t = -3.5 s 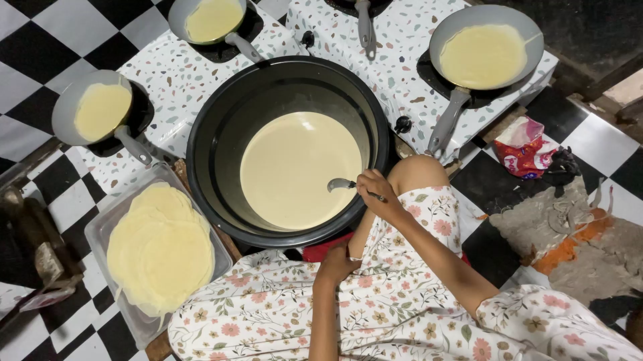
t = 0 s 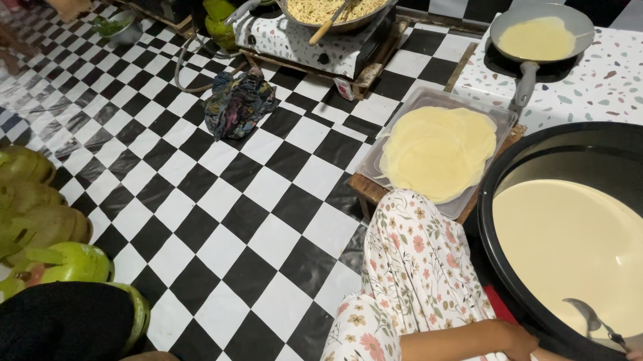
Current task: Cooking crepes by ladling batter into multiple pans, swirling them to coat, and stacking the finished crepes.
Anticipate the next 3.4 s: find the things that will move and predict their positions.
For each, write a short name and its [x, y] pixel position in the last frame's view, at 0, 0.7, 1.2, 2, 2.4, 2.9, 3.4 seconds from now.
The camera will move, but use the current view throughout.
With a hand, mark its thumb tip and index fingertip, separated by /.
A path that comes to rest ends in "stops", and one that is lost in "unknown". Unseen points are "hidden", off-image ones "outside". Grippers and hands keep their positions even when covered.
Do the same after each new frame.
long-handled metal ladle: hidden hidden outside [625, 338] [566, 306] hidden hidden
small gray frying pan: [541, 36] [541, 36] [541, 36] [541, 36] [541, 36] [552, 28] [555, 28]
thin yellow crepe: [537, 39] [537, 39] [537, 39] [537, 39] [537, 39] [537, 39] [551, 38]

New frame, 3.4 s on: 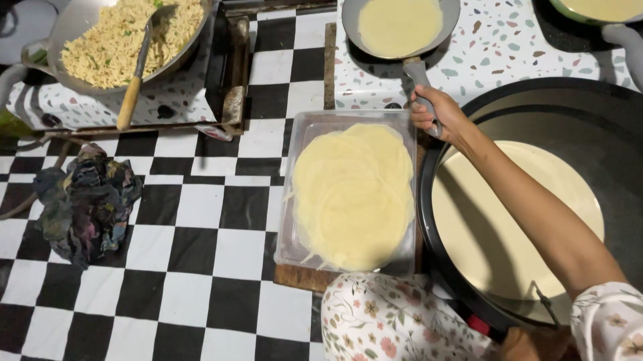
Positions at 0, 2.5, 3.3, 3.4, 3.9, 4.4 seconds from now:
long-handled metal ladle: hidden hidden [529, 329] [522, 325] [519, 344] [524, 338]
small gray frying pan: [401, 22] [363, 21] stops
gray frying pan with green underside: [603, 8] [603, 8] [573, 24] [546, 50] [400, 179] [359, 153]
thin yellow crepe: [400, 23] [328, 227] [328, 227] [328, 227] [328, 227] hidden
thin yellow crepe: [606, 7] [606, 7] [570, 22] [544, 49] [399, 180] [363, 193]
right hand: [418, 87]/[412, 98] [468, 61]/[478, 60] [599, 128]/[595, 136] [599, 168]/[590, 175] [492, 306]/[488, 311] [469, 247]/[469, 232]

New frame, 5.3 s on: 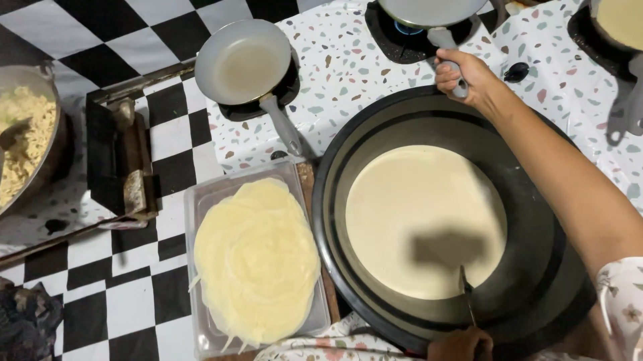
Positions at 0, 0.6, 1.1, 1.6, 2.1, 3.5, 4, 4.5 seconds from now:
long-handled metal ladle: [467, 293] [463, 297] [458, 299] [463, 307] [458, 315] hidden hidden [483, 307]
gray frying pan with green underside: [432, 8] [405, 15] stops
medium gray frying pan: [620, 22] [620, 22] outside outside outside outside outside outside
thin yellow crepe: [622, 20] outside outside outside [337, 226] [247, 240] stops
left hand: [486, 355]/[487, 352] [470, 350]/[474, 351] [456, 342]/[457, 343] [463, 338]/[463, 337] [466, 339]/[457, 337] unknown
right hand: [441, 51]/[442, 59] [475, 63]/[471, 73] [639, 80]/[622, 91] [633, 107]/[633, 118] [462, 309]/[468, 322] outside outside/[640, 92] outside

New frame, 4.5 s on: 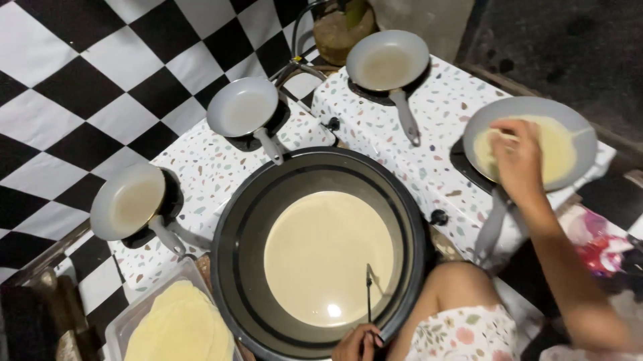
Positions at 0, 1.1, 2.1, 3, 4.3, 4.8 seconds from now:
long-handled metal ladle: [369, 293] [356, 324] [350, 320] [362, 314] [365, 250] [289, 271]
large gray frying pan: [532, 143] [363, 140] [164, 311] [516, 136] hidden hidden
thin yellow crepe: [537, 149] [360, 157] [162, 359] outside stops
left hand: [367, 337]/[377, 333] [365, 344]/[370, 337] [370, 341]/[375, 347] [365, 343]/[370, 336] [173, 328]/[180, 320] [149, 229]/[165, 232]
right hand: [494, 138]/[494, 128] [421, 276]/[429, 290] [247, 296]/[244, 295] [513, 222]/[518, 229] [364, 261]/[370, 261] [300, 287]/[302, 283]

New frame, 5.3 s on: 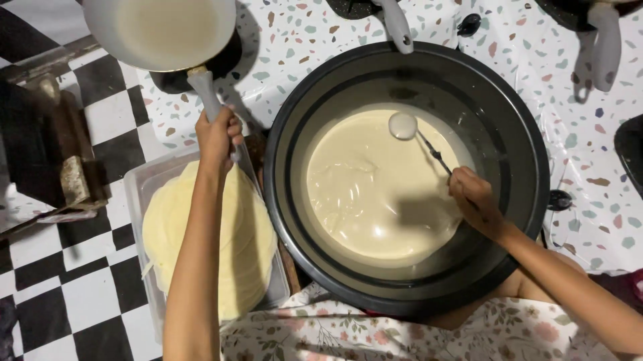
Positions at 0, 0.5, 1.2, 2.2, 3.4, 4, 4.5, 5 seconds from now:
long-handled metal ladle: [436, 155] [443, 178] [479, 193] [545, 288] [509, 303] outside outside [507, 234]
small gray frying pan: [164, 25] [300, 133] [349, 178] [414, 239] [394, 246] [443, 244] [400, 206] [267, 174]
left hand: [233, 105]/[227, 109] [321, 274]/[312, 257] [365, 292]/[344, 273] outside [393, 340]/[391, 341] outside/[439, 359] outside [292, 290]/[293, 294]
right hand: [451, 184]/[448, 196] [456, 178]/[449, 186] [521, 184]/[518, 197] outside outside outside outside [575, 292]/[572, 307]

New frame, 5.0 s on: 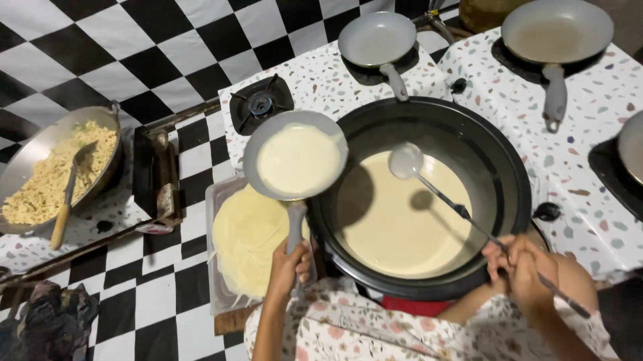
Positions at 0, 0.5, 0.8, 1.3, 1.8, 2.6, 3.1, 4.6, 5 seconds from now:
long-handled metal ladle: [462, 212] [433, 258] [427, 279] [411, 273] [438, 231] [433, 196] [437, 186] [423, 227] [431, 250]
small gray frying pan: [295, 157] [248, 89] [250, 89] [251, 94] stops
gray frying pan with green underside: [378, 41] [378, 41] [378, 41] [376, 36] [380, 54] [337, 168] [343, 183] [361, 168] [356, 194]
left hand: [304, 244]/[304, 248] [271, 129]/[271, 132] [270, 128]/[271, 132] [373, 69]/[385, 85] [371, 138]/[370, 144] [356, 252]/[348, 251] [362, 260]/[353, 258] [393, 284]/[390, 288] [371, 280]/[369, 287]
right hand: [516, 253]/[512, 262] [459, 296]/[459, 303] [454, 326]/[447, 322] [432, 315]/[427, 312] [480, 269]/[446, 259] [447, 194]/[442, 202] [463, 180]/[460, 192] [475, 286]/[491, 298] [469, 302]/[474, 306]

